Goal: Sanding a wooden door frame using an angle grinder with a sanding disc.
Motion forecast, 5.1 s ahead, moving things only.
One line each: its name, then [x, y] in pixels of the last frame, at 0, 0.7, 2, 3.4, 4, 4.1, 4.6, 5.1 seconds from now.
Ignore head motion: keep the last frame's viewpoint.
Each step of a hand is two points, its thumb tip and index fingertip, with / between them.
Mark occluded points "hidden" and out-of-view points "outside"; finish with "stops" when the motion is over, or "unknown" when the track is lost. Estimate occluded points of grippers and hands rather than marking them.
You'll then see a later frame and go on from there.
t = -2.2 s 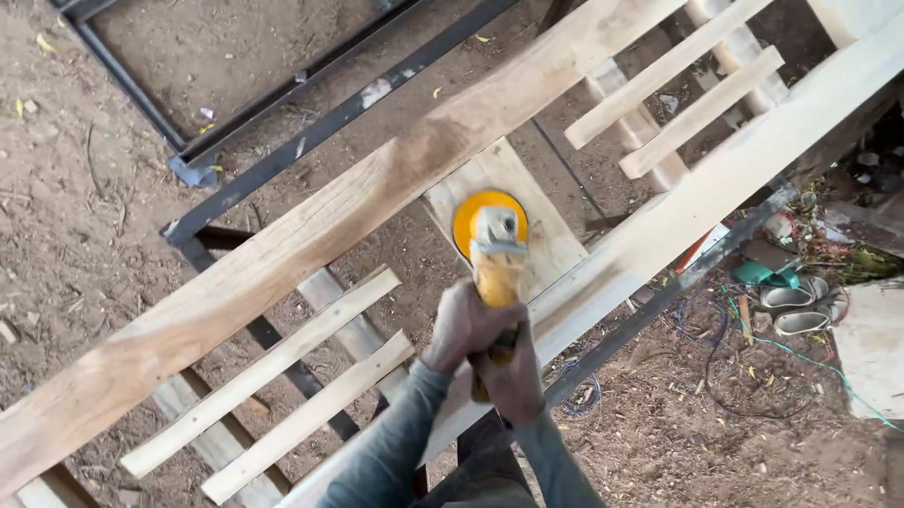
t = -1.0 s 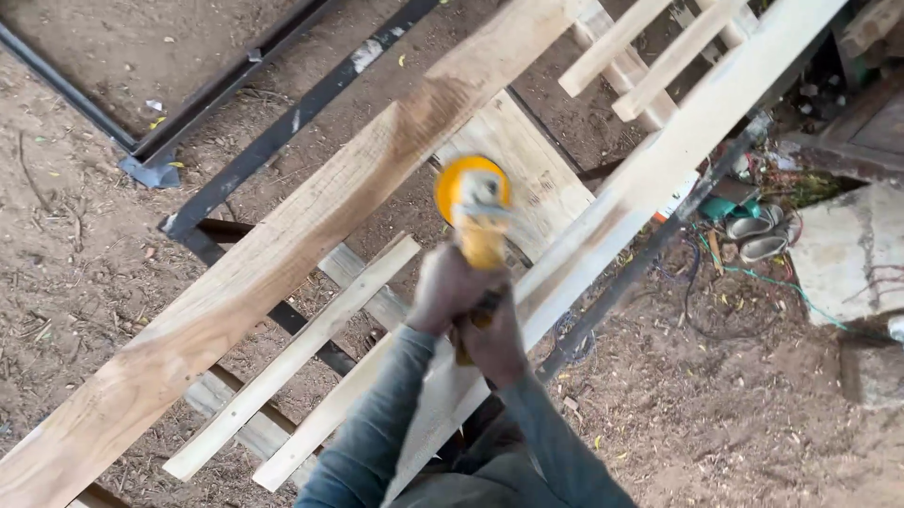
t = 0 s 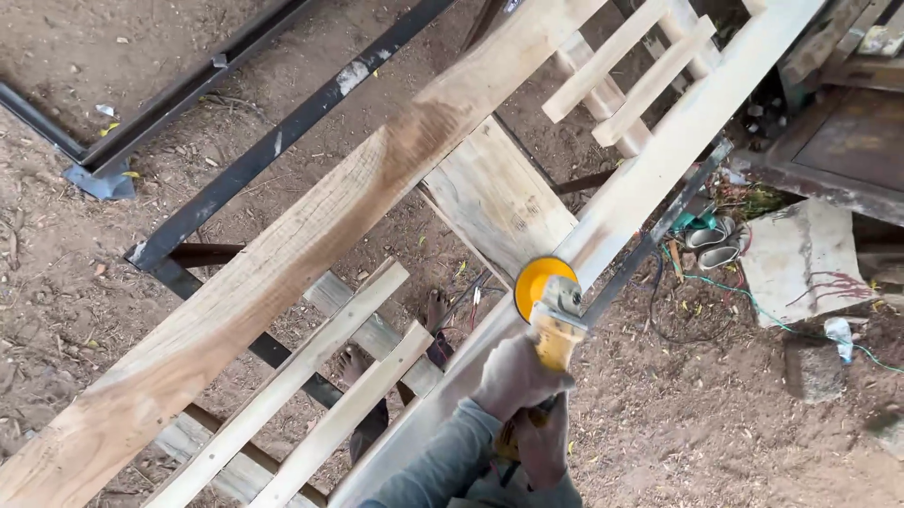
yellow angle grinder with sanding disc: [554, 339] [455, 253] [478, 228] [513, 213] [580, 239] [595, 248] [517, 198] [548, 235]
left hand: [567, 380]/[540, 358] [481, 277]/[460, 270] [507, 260]/[485, 258] [542, 241]/[510, 244] [599, 280]/[563, 263] [610, 289]/[573, 267] [543, 233]/[508, 229] [568, 266]/[535, 264]
right hand: [514, 403]/[534, 374] [433, 323]/[454, 290] [465, 305]/[482, 272] [501, 285]/[515, 258] [558, 302]/[564, 286] [566, 304]/[573, 289] [503, 270]/[513, 248] [520, 305]/[537, 273]

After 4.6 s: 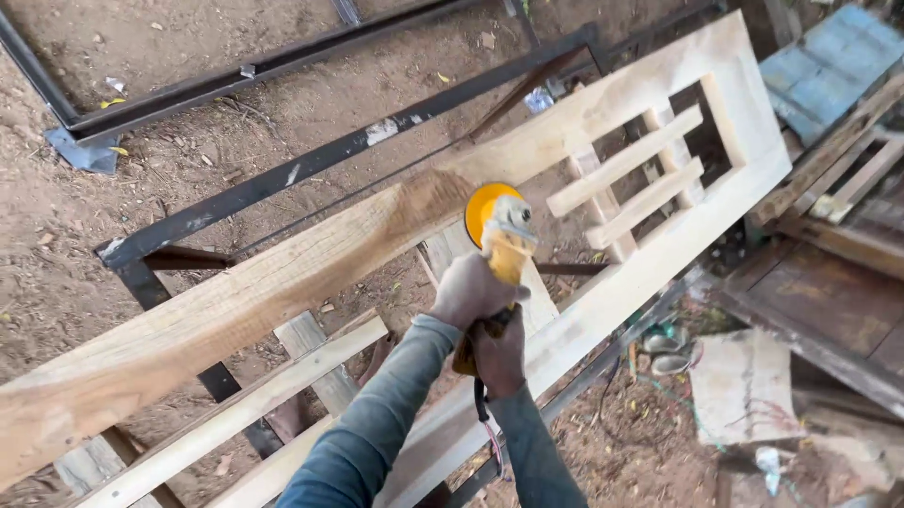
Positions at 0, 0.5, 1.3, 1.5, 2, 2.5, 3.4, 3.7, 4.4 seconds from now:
yellow angle grinder with sanding disc: [506, 258] [530, 302] [530, 305] [501, 268] [554, 315] [588, 380] [579, 395] [546, 372] [524, 353]
left hand: [526, 301]/[491, 287] [545, 339]/[511, 329] [546, 348]/[511, 333] [522, 303]/[488, 295] [569, 355]/[535, 337] [597, 424]/[567, 394] [587, 435]/[565, 417] [563, 413]/[536, 394] [543, 393]/[513, 382]
right hand: [478, 327]/[492, 307] [489, 369]/[512, 338] [494, 371]/[509, 352] [467, 332]/[491, 308] [511, 372]/[529, 354] [533, 422]/[561, 403] [518, 449]/[543, 425] [498, 429]/[525, 404] [479, 422]/[504, 399]

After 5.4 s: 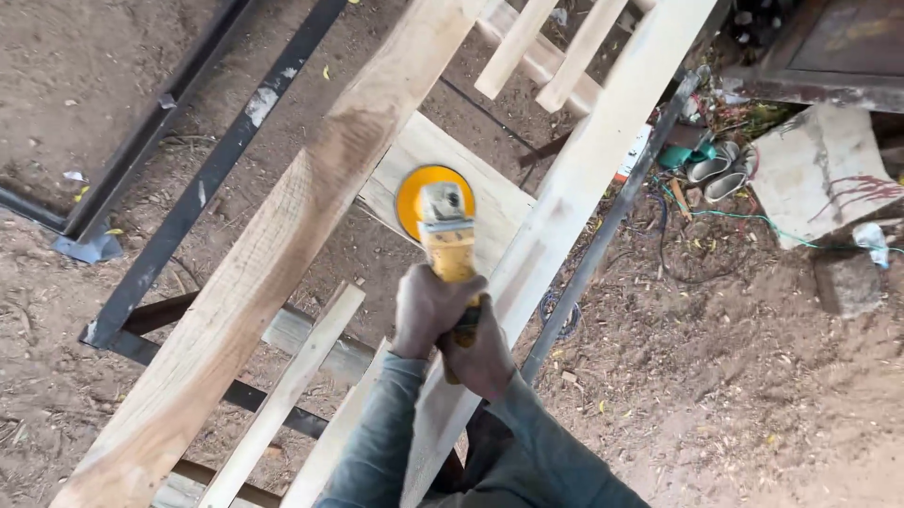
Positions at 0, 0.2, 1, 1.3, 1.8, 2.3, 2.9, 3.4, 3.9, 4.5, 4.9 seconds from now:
yellow angle grinder with sanding disc: [449, 253] [527, 287] [539, 279] [533, 262] [455, 211] [556, 265] [443, 213] [543, 271] [461, 215] [541, 276] [461, 242]
left hand: [477, 279]/[456, 279] [550, 314]/[532, 301] [564, 309]/[539, 298] [558, 294]/[525, 288] [483, 232]/[462, 239] [580, 288]/[553, 279] [478, 240]/[459, 247] [570, 296]/[557, 291] [496, 245]/[474, 246] [564, 308]/[534, 297] [488, 271]/[462, 275]
right hand: [441, 333]/[459, 304] [506, 360]/[518, 331] [522, 354]/[535, 326] [515, 330]/[531, 309] [441, 286]/[470, 260] [527, 329]/[548, 300] [437, 292]/[461, 267] [521, 342]/[543, 310] [454, 297]/[477, 271] [517, 344]/[535, 319] [461, 316]/[477, 295]

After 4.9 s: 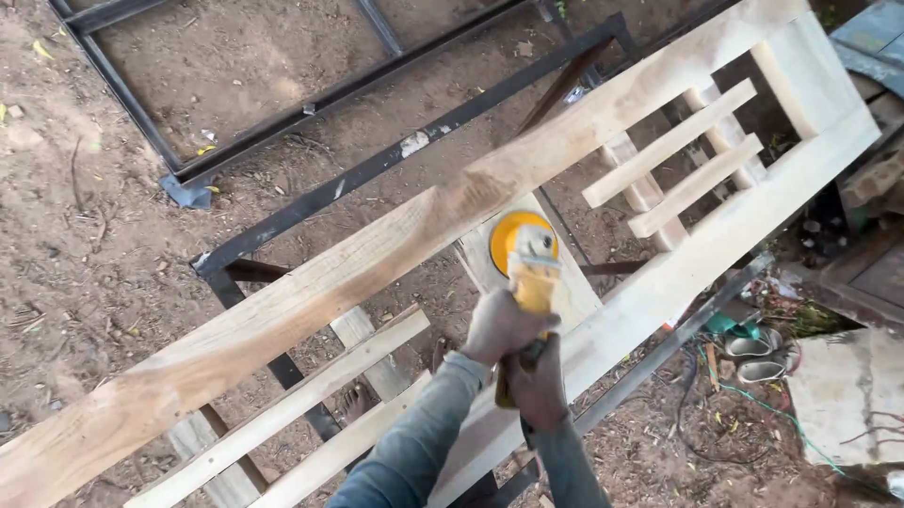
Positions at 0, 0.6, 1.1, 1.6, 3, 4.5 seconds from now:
yellow angle grinder with sanding disc: [533, 289] [594, 351] [541, 281] [551, 344] [557, 421] [596, 326]
left hand: [555, 325]/[523, 320] [612, 382]/[584, 365] [565, 321]/[531, 309] [574, 378]/[549, 363] [582, 462]/[560, 441] [624, 347]/[609, 346]
right hand: [508, 358]/[528, 343] [559, 412]/[576, 395] [524, 353]/[539, 335] [523, 412]/[546, 384] [507, 486]/[547, 458] [602, 370]/[584, 352]

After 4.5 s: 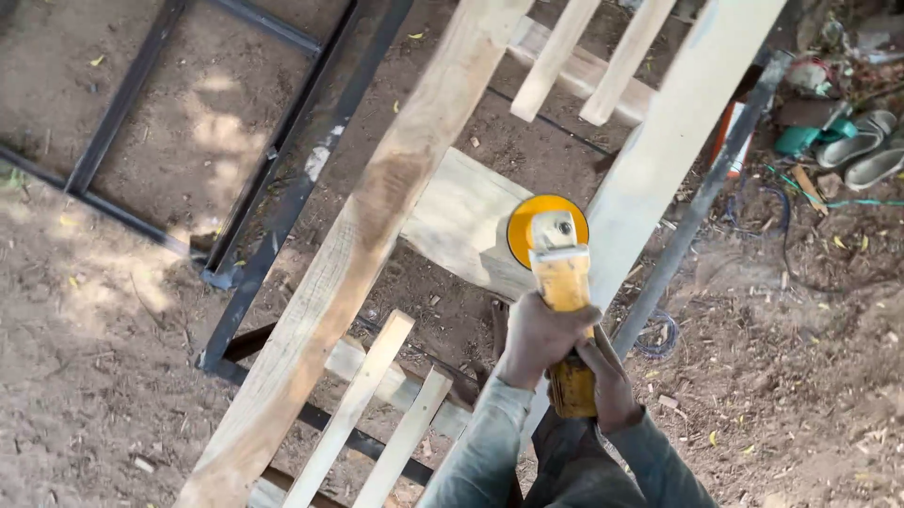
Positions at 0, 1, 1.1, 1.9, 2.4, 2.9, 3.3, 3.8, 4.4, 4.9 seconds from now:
yellow angle grinder with sanding disc: [562, 288] [619, 331] [597, 311] [577, 297] [466, 259] [547, 312] [500, 286] [487, 322] [473, 310] [464, 343]
left hand: [589, 308]/[579, 307] [640, 349]/[621, 335] [621, 341]/[600, 332] [603, 328]/[587, 312] [495, 284]/[485, 273] [573, 340]/[556, 332] [522, 313]/[508, 309] [511, 343]/[515, 339] [501, 339]/[491, 326] [501, 373]/[496, 367]
right hand: [583, 335]/[569, 315] [621, 384]/[601, 373] [611, 371]/[589, 363] [590, 365]/[575, 358] [491, 312]/[481, 301] [567, 369]/[553, 353] [524, 339]/[513, 332] [518, 377]/[507, 352] [497, 365]/[481, 352] [494, 402]/[490, 370]

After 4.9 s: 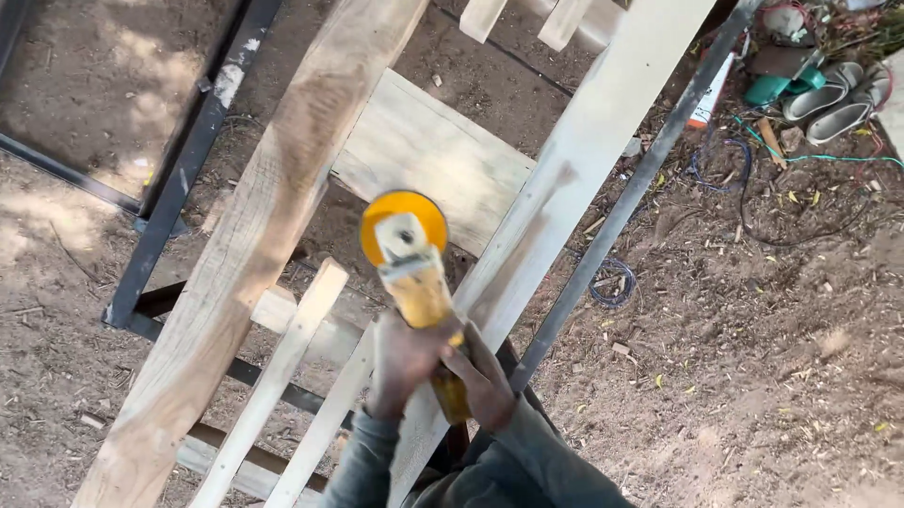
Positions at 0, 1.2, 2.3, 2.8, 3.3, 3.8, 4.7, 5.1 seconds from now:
yellow angle grinder with sanding disc: [418, 292] [535, 308] [574, 263] [380, 170] [585, 237] [567, 296] [502, 356] [518, 356]
left hand: [454, 320]/[450, 314] [548, 326]/[531, 309] [587, 293]/[563, 278] [412, 191]/[407, 197] [609, 265]/[583, 256] [620, 296]/[597, 293] [549, 351]/[536, 349] [557, 348]/[547, 343]
right hand: [450, 351]/[447, 321] [558, 367]/[548, 347] [583, 314]/[566, 309] [413, 224]/[406, 217] [597, 290]/[575, 289] [606, 331]/[590, 309] [557, 376]/[537, 359] [580, 375]/[553, 353]

